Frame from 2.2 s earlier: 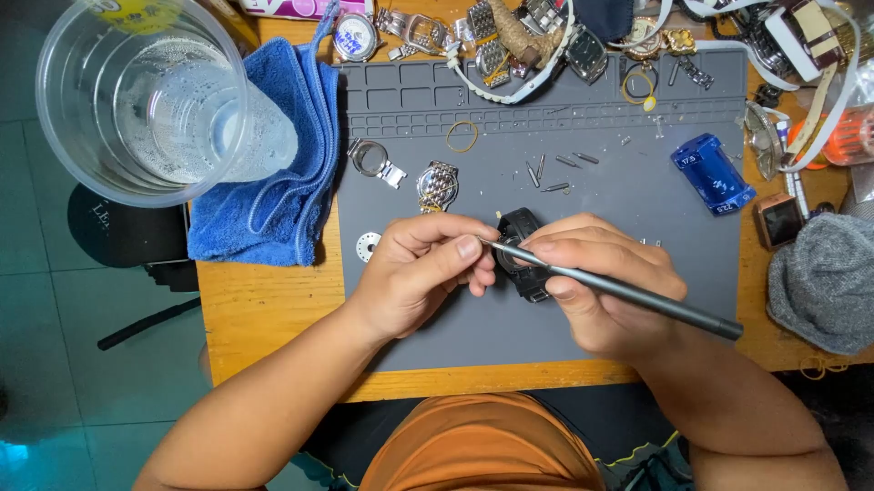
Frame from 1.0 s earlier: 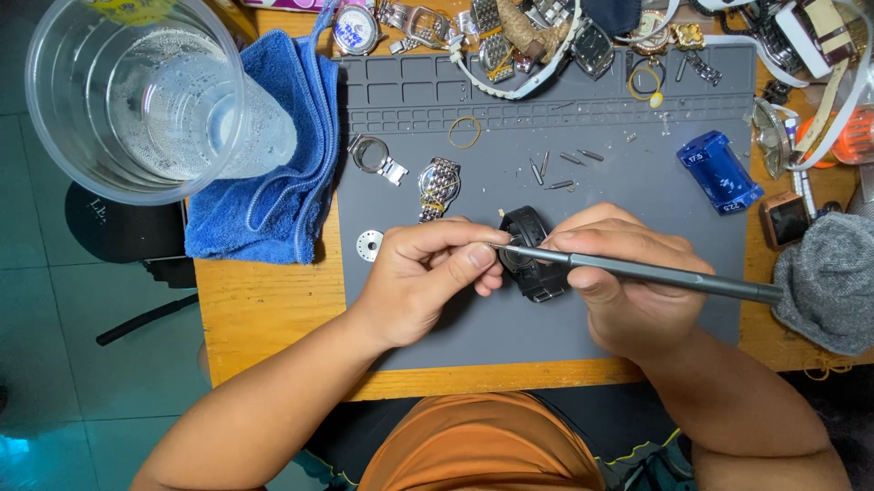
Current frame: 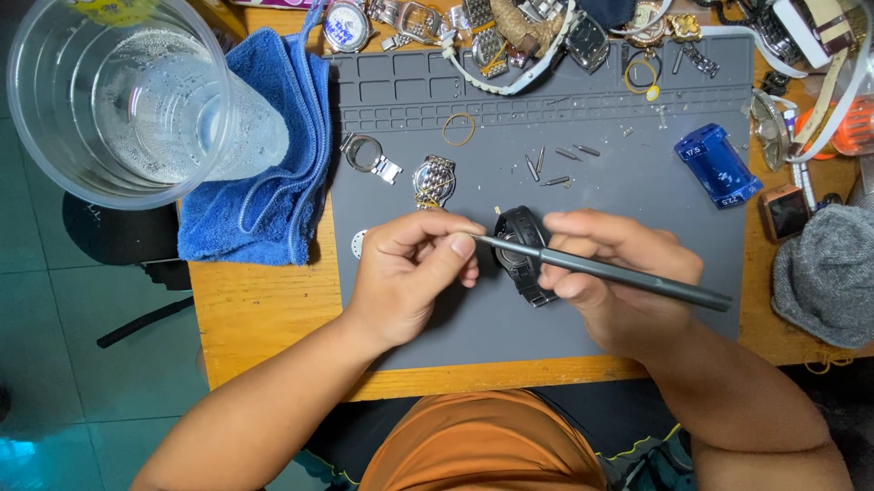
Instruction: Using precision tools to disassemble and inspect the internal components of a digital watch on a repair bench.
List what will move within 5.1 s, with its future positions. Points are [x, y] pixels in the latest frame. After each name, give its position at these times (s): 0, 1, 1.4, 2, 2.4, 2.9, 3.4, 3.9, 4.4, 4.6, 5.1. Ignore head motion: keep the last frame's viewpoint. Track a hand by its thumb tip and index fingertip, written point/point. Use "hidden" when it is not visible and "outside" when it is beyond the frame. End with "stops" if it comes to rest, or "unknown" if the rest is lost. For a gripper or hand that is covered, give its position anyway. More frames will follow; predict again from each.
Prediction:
dark gray precision screwdriver: [604, 270] [597, 241] [643, 222] [691, 235] [666, 245] [609, 246] [593, 247] [586, 247] [586, 252] [585, 252] [573, 247]
black digital watch: [520, 254] [520, 254] [531, 253] [528, 248] [520, 238] [518, 232] [516, 234] stops
left hand: [468, 241]/[481, 235] [464, 236]/[489, 216] [516, 270]/[525, 257] [551, 294]/[517, 242] [546, 281]/[514, 246] [545, 277]/[514, 242] [542, 278]/[511, 244] stops
right hand: [558, 283]/[555, 217] [629, 263]/[618, 229] [687, 242]/[680, 209] [756, 256]/[724, 227] [668, 258]/[666, 233] [596, 263]/[597, 243] [576, 269]/[580, 240] [569, 263]/[574, 238] [572, 275]/[574, 240] [571, 275]/[574, 240] [554, 262]/[564, 239]

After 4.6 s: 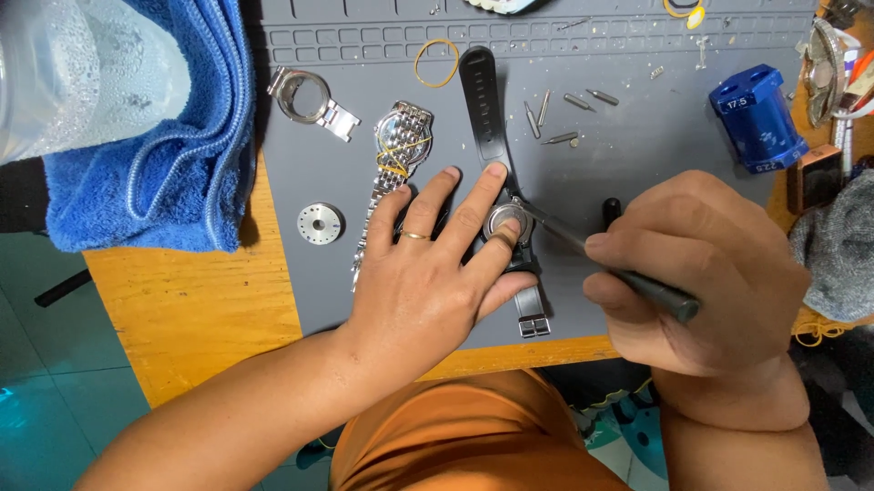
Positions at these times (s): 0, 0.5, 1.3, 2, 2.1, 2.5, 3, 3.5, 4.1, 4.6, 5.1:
dark gray precision screwdriver: [609, 261] [599, 262] [597, 255] [536, 247] [557, 255] hidden hidden hidden hidden hidden hidden
black digital watch: [508, 224] [508, 226] [508, 228] [508, 243] stops
left hand: [541, 272]/[503, 230] [534, 275]/[502, 238] [535, 277]/[502, 237] [533, 299]/[506, 251] [534, 300]/[506, 251] [532, 303]/[505, 250] [529, 303]/[500, 253] [530, 302]/[497, 250] [534, 303]/[506, 254] [538, 307]/[505, 255] [533, 301]/[501, 251]
right hand: [587, 289]/[594, 243] [572, 283]/[583, 245] [556, 273]/[595, 240] [561, 246]/[662, 255] [543, 302]/[616, 248] [545, 294]/[629, 255] [632, 277]/[591, 258] [742, 373]/[607, 270] [628, 255]/[606, 244] [617, 281]/[583, 250] [698, 320]/[605, 253]

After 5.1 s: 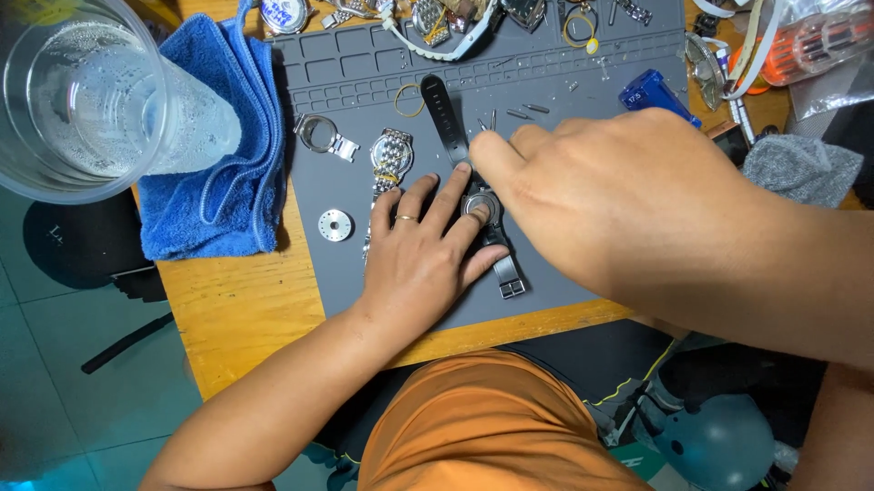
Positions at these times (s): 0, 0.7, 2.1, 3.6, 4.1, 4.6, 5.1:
dark gray precision screwdriver: hidden hidden [495, 184] [493, 184] [540, 172] [557, 81] [596, 73]
left hand: [507, 245]/[477, 210] [506, 243]/[477, 209] [503, 245]/[477, 210] [507, 242]/[477, 207] [512, 243]/[482, 208] [507, 239]/[481, 211] [465, 215]/[468, 212]
right hand: [614, 220]/[535, 177] [560, 174]/[550, 177] [516, 187]/[553, 162] [519, 183]/[564, 177] [550, 179]/[611, 165] [564, 92]/[583, 76] [643, 72]/[649, 81]

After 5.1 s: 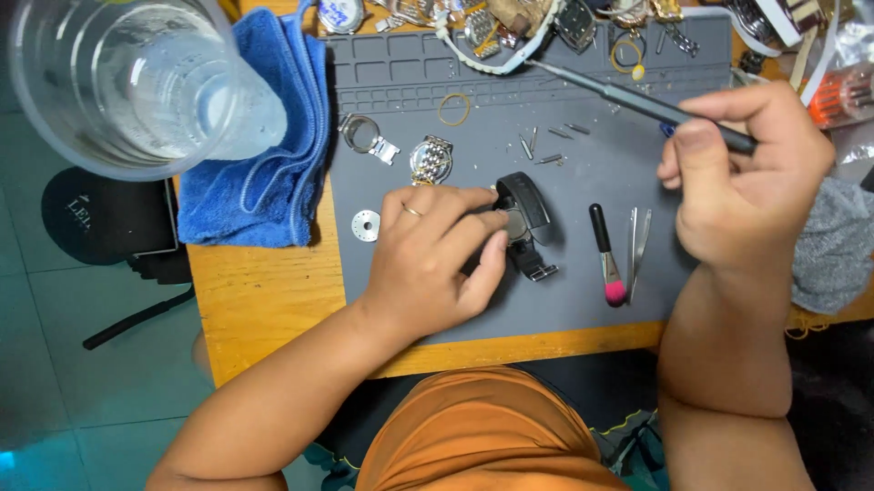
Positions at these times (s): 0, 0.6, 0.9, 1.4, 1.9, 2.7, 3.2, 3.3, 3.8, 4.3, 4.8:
dark gray precision screwdriver: [642, 104] [557, 170] [564, 163] [572, 183] [552, 203] [552, 202] [544, 202] [541, 203] [531, 208] [530, 212] [570, 178]
left hand: [501, 230]/[505, 227] [433, 163]/[459, 159] [428, 153]/[445, 138] [422, 165]/[435, 145] [424, 172]/[449, 165] [426, 172]/[451, 164] [427, 167]/[444, 157] [425, 167]/[443, 154] [421, 170]/[440, 153] [422, 174]/[438, 156] [471, 212]/[488, 206]
right hand: [690, 107]/[694, 115] [586, 168]/[590, 165] [599, 165]/[605, 159] [605, 195]/[617, 174] [588, 224]/[604, 194] [588, 222]/[606, 194] [578, 227]/[594, 197] [574, 228]/[587, 198] [563, 235]/[581, 205] [560, 241]/[577, 212] [605, 213]/[626, 182]

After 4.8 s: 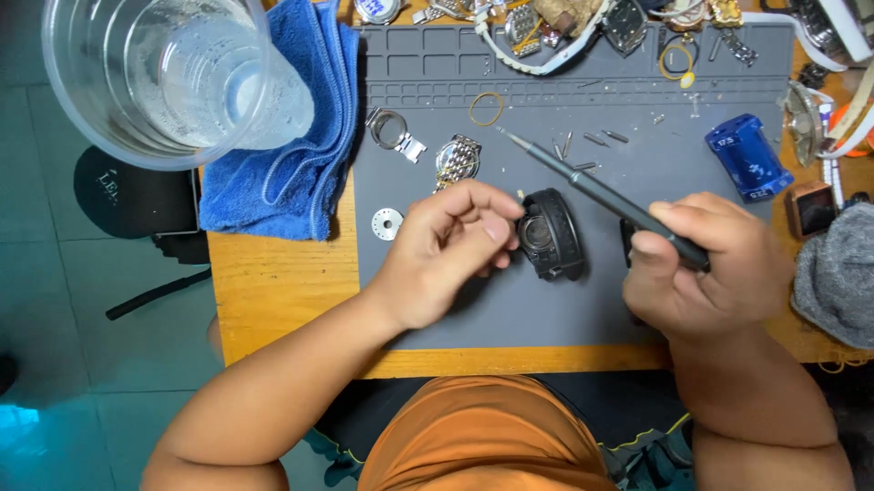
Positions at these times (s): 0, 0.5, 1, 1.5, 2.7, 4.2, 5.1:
dark gray precision screwdriver: [608, 198] [674, 174] [775, 157] [804, 143] [725, 245] [589, 267] [587, 268]
black digital watch: [546, 235] [551, 236] [553, 207] [545, 206] [521, 206] stops
left hand: [501, 227]/[519, 221] [562, 279]/[547, 216] [549, 267]/[538, 206] [517, 235]/[534, 205] [542, 252]/[508, 172] [533, 250]/[510, 204] [531, 247]/[510, 204]
right hand: [645, 239]/[669, 206] [719, 205]/[750, 191] [838, 203]/[845, 177] [868, 225]/[790, 208] [824, 297]/[759, 254] [579, 290]/[580, 267] [577, 292]/[582, 271]

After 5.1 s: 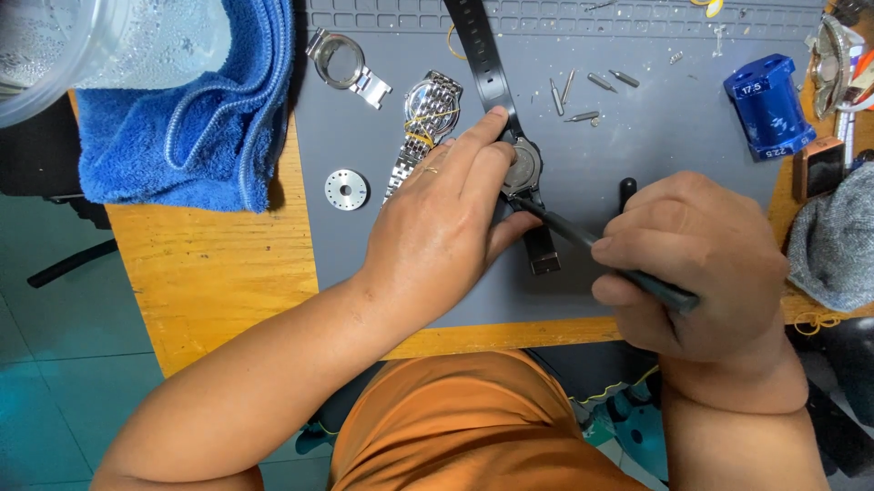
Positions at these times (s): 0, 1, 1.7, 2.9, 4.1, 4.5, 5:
dark gray precision screwdriver: [606, 252] [606, 248] [545, 228] [518, 235] [530, 227] [517, 240] [535, 234]
left hand: [529, 218]/[506, 164] [534, 216]/[516, 173] [530, 232]/[509, 185] [528, 237]/[501, 190] [530, 234]/[508, 186] stops
right hand: [597, 285]/[596, 253] [587, 269]/[589, 244] [578, 243]/[627, 221] [601, 270]/[620, 263] [576, 268]/[623, 262] [550, 275]/[604, 283] [520, 262]/[637, 254]

